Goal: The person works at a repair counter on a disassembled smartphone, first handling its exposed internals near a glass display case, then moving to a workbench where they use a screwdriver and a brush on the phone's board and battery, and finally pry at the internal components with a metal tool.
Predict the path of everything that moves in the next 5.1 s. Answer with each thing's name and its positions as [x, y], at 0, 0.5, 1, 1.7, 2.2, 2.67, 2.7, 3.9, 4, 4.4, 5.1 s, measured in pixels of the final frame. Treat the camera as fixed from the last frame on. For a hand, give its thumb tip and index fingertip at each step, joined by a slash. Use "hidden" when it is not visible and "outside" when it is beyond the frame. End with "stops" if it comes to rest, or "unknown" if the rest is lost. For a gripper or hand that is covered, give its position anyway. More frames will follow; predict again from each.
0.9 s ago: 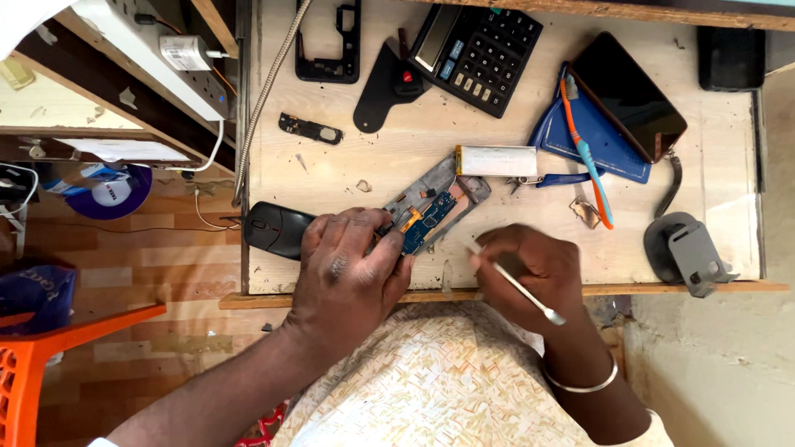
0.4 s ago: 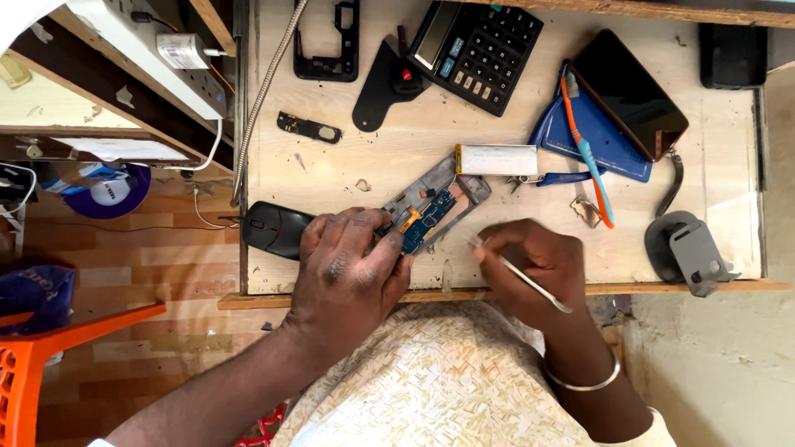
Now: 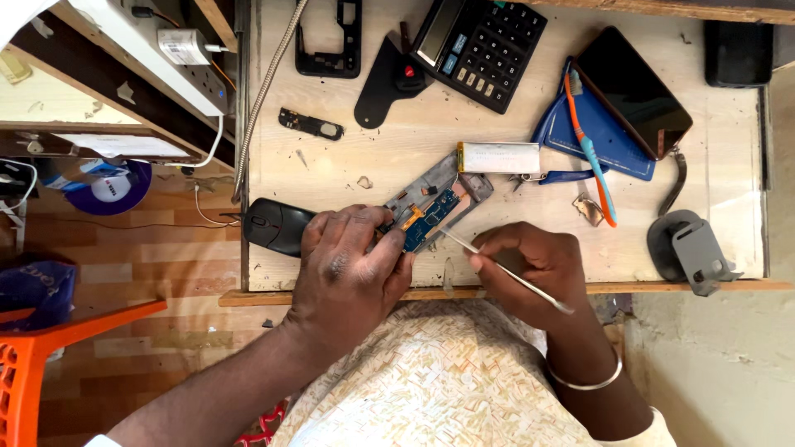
metal pry tool: [507, 271] [510, 266] [526, 273] [513, 244] [528, 247] [494, 256] [495, 253] [498, 249] [498, 255] [442, 303] [548, 255]
blue circuit board: [426, 221] [427, 220] [428, 221] [423, 220] [418, 194] [424, 198] stops
left hand: [406, 259]/[397, 239] [407, 259]/[398, 236] [409, 260]/[398, 238] [408, 257]/[392, 221] [393, 182]/[394, 163] [404, 192]/[400, 164] [404, 193]/[399, 165] [406, 194]/[401, 168] [407, 195]/[403, 169] [406, 197]/[403, 171] [414, 204]/[413, 170]
right hand: [478, 254]/[485, 249] [483, 253]/[492, 248] [486, 247]/[494, 245] [487, 238]/[487, 225] [514, 235]/[510, 215] [476, 232]/[484, 225] [477, 231]/[485, 226] [459, 236]/[487, 233] [459, 233]/[484, 234] [436, 260]/[424, 237] [503, 240]/[504, 223]

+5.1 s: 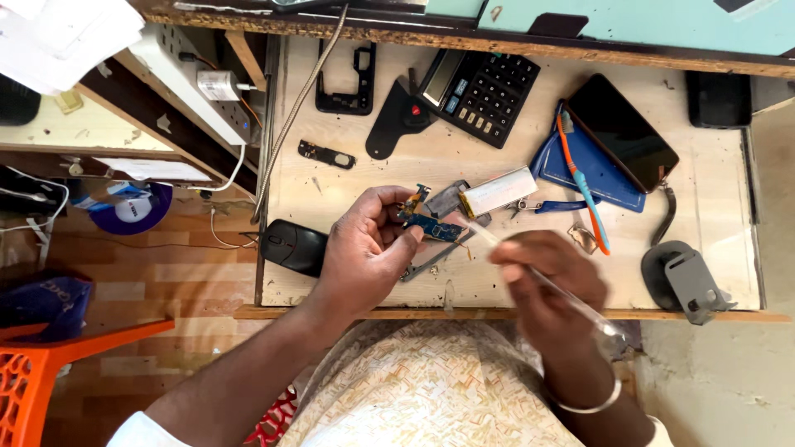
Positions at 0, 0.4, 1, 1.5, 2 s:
metal pry tool: [542, 278] [486, 279] [484, 278] [489, 282] [475, 275]
left hand: [417, 229]/[418, 197] [407, 221]/[420, 192] stops
right hand: [500, 263]/[501, 247] [468, 270]/[480, 260] [459, 269]/[464, 255] [463, 266]/[466, 255] [468, 273]/[472, 260]

